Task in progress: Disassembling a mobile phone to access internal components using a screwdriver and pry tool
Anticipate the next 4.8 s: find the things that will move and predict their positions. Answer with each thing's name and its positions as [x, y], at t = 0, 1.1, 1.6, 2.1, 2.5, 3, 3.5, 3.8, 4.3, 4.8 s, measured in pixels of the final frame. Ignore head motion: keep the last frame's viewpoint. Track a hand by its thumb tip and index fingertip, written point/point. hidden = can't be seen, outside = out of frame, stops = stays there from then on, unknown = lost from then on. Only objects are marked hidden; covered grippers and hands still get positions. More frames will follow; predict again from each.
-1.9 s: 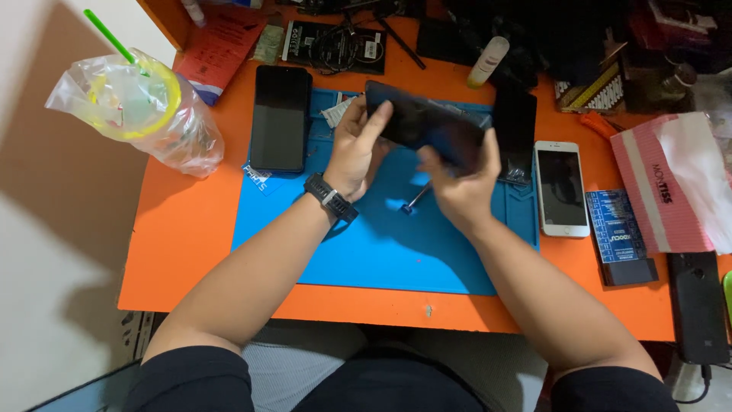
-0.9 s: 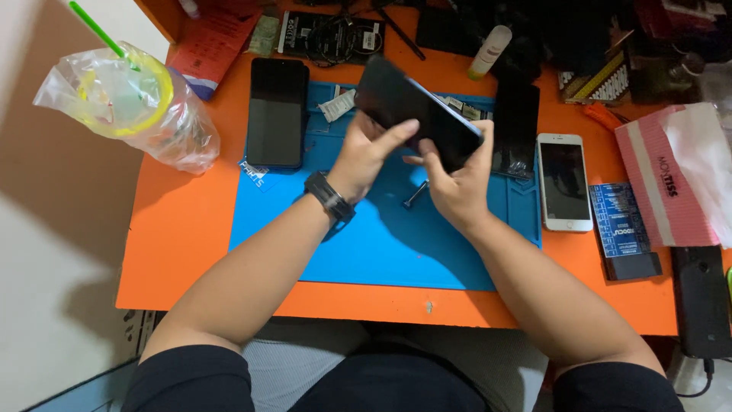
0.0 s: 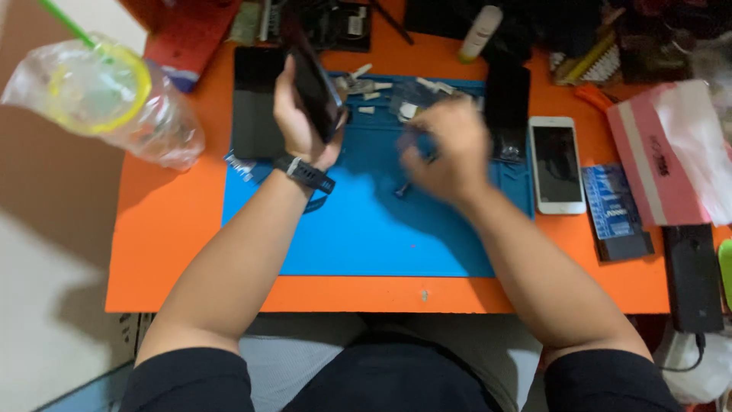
black smartphone with cracked screen: [315, 84] [264, 90] [282, 94] [288, 97] [291, 95] [292, 97] [293, 97] [291, 95] [296, 93] [302, 86]
left hand: [293, 60]/[319, 84] [262, 70]/[245, 37] [284, 82]/[272, 47] [291, 84]/[274, 43] [294, 85]/[273, 40] [296, 87]/[282, 45] [298, 88]/[282, 45] [295, 87]/[280, 41] [303, 89]/[289, 42] [313, 91]/[294, 39]
right hand: [409, 137]/[411, 129] [454, 91]/[458, 95] [383, 143]/[389, 114] [396, 136]/[408, 122] [394, 139]/[403, 115] [398, 137]/[404, 122] [396, 138]/[401, 119] [397, 137]/[402, 119] [399, 133]/[405, 115] [396, 123]/[401, 121]

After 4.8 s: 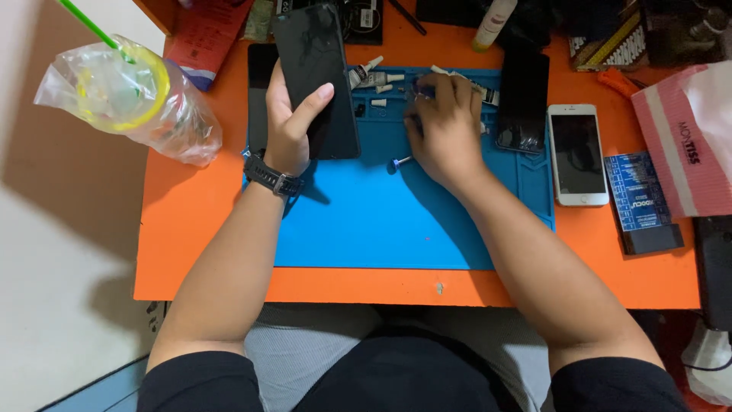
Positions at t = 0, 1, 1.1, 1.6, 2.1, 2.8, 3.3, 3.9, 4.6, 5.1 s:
black smartphone with cracked screen: [317, 81] [338, 99] [342, 102] [346, 104] [346, 104] [344, 97] [336, 92] [352, 101] [348, 99] [343, 98]
small thin metal pry tool: hidden [375, 160] [373, 158] [379, 152] [378, 153] [381, 143] hidden hidden hidden hidden
left hand: [328, 86]/[308, 35] [353, 105]/[347, 69] [356, 112]/[348, 70] [360, 114]/[351, 66] [360, 112]/[349, 63] [364, 106]/[333, 49] [357, 97]/[322, 44] [373, 115]/[344, 63] [368, 104]/[346, 62] [364, 102]/[339, 58]
right hand: [411, 117]/[416, 114] [385, 165]/[378, 164] [390, 161]/[377, 159] [389, 156]/[386, 154] [388, 155]/[385, 155] [387, 145]/[387, 141] [408, 112]/[409, 101] [379, 152]/[383, 157] [381, 150]/[380, 143] [380, 153]/[374, 137]

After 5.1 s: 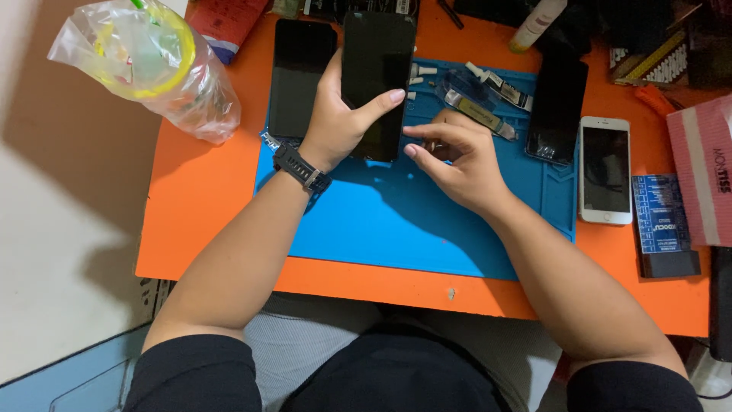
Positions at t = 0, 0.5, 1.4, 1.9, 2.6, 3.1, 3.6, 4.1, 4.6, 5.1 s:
black smartphone with cracked screen: [376, 86] [375, 86] [384, 90] [387, 91] [394, 94] [399, 98] [411, 110] [396, 100] [409, 109] [412, 111]
left hand: [398, 93]/[378, 42] [398, 92]/[375, 38] [404, 96]/[383, 43] [406, 99]/[379, 39] [413, 105]/[377, 41] [420, 108]/[394, 49] [428, 122]/[412, 64] [417, 108]/[395, 60] [426, 117]/[399, 51] [429, 124]/[405, 58]
right hand: [408, 148]/[404, 130] [438, 118]/[440, 99] [411, 155]/[405, 140] [414, 155]/[404, 146] [411, 150]/[407, 154] [417, 148]/[414, 160] [430, 139]/[427, 176] [415, 147]/[408, 128] [427, 137]/[425, 151] [434, 134]/[427, 133]

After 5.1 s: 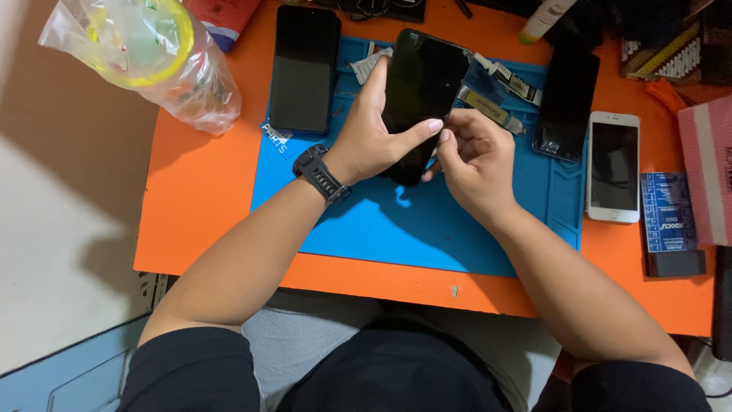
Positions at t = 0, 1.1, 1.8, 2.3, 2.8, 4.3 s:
black smartphone with cracked screen: [420, 105] [424, 124] [416, 124] [410, 122] [406, 126] [405, 132]
left hand: [437, 119]/[414, 50] [440, 142]/[435, 77] [432, 144]/[433, 77] [425, 153]/[425, 74] [417, 163]/[415, 92] [409, 170]/[406, 105]
right hand: [442, 130]/[434, 129] [477, 106]/[472, 92] [465, 114]/[452, 97] [462, 116]/[442, 114] [459, 120]/[445, 116] [457, 131]/[426, 115]

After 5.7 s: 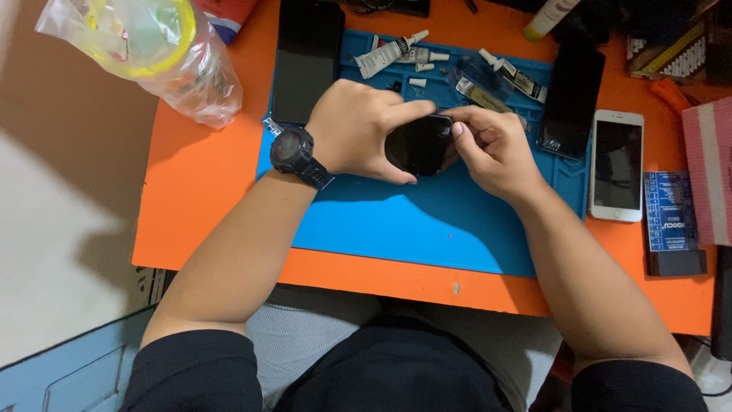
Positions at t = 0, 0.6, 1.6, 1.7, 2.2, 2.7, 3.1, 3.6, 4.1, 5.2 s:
black smartphone with cracked screen: [412, 144] [411, 153] [408, 158] [408, 159] [408, 157] [410, 163] [427, 54] [394, 66] [416, 75] [435, 87]
left hand: [415, 183]/[433, 106] [407, 186]/[423, 115] [400, 190]/[417, 124] [399, 191]/[415, 126] [401, 191]/[414, 123] [398, 191]/[417, 129] [447, 134]/outside [437, 101]/[349, 7] [447, 123]/[386, 4] [454, 151]/[404, 22]
right hand: [451, 126]/[437, 121] [456, 139]/[430, 123] [453, 150]/[424, 134] [457, 151]/[429, 136] [455, 149]/[425, 134] [454, 155]/[430, 152] [490, 108]/[478, 89] [441, 142]/[435, 114] [435, 145]/[432, 115] [443, 147]/[441, 111]

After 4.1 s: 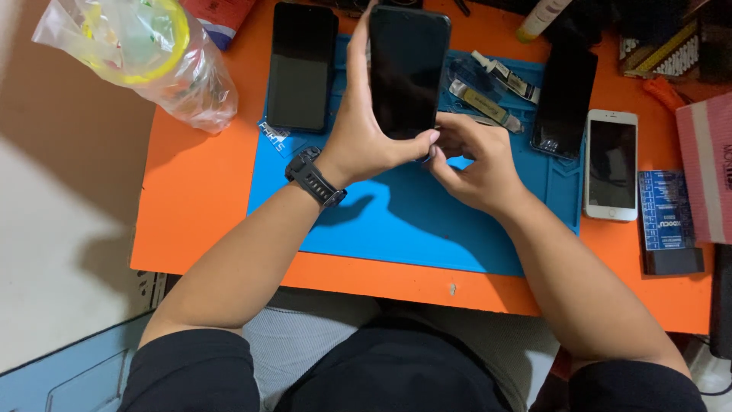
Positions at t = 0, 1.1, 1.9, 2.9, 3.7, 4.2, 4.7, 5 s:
black smartphone with cracked screen: [406, 78] [426, 90] [443, 105] [441, 101] [428, 104] [425, 101] [429, 102] [423, 104]
left hand: [438, 126]/[373, 9] [447, 153]/[392, 26] [435, 168]/[426, 45] [435, 148]/[434, 48] [443, 142]/[432, 51] [434, 139]/[423, 47] [438, 139]/[421, 47] [427, 142]/[424, 50]
right hand: [428, 147]/[423, 117] [436, 149]/[432, 114] [469, 125]/[471, 132] [485, 110]/[478, 103] [473, 118]/[456, 104] [467, 121]/[454, 86] [469, 117]/[455, 91] [462, 118]/[442, 99]

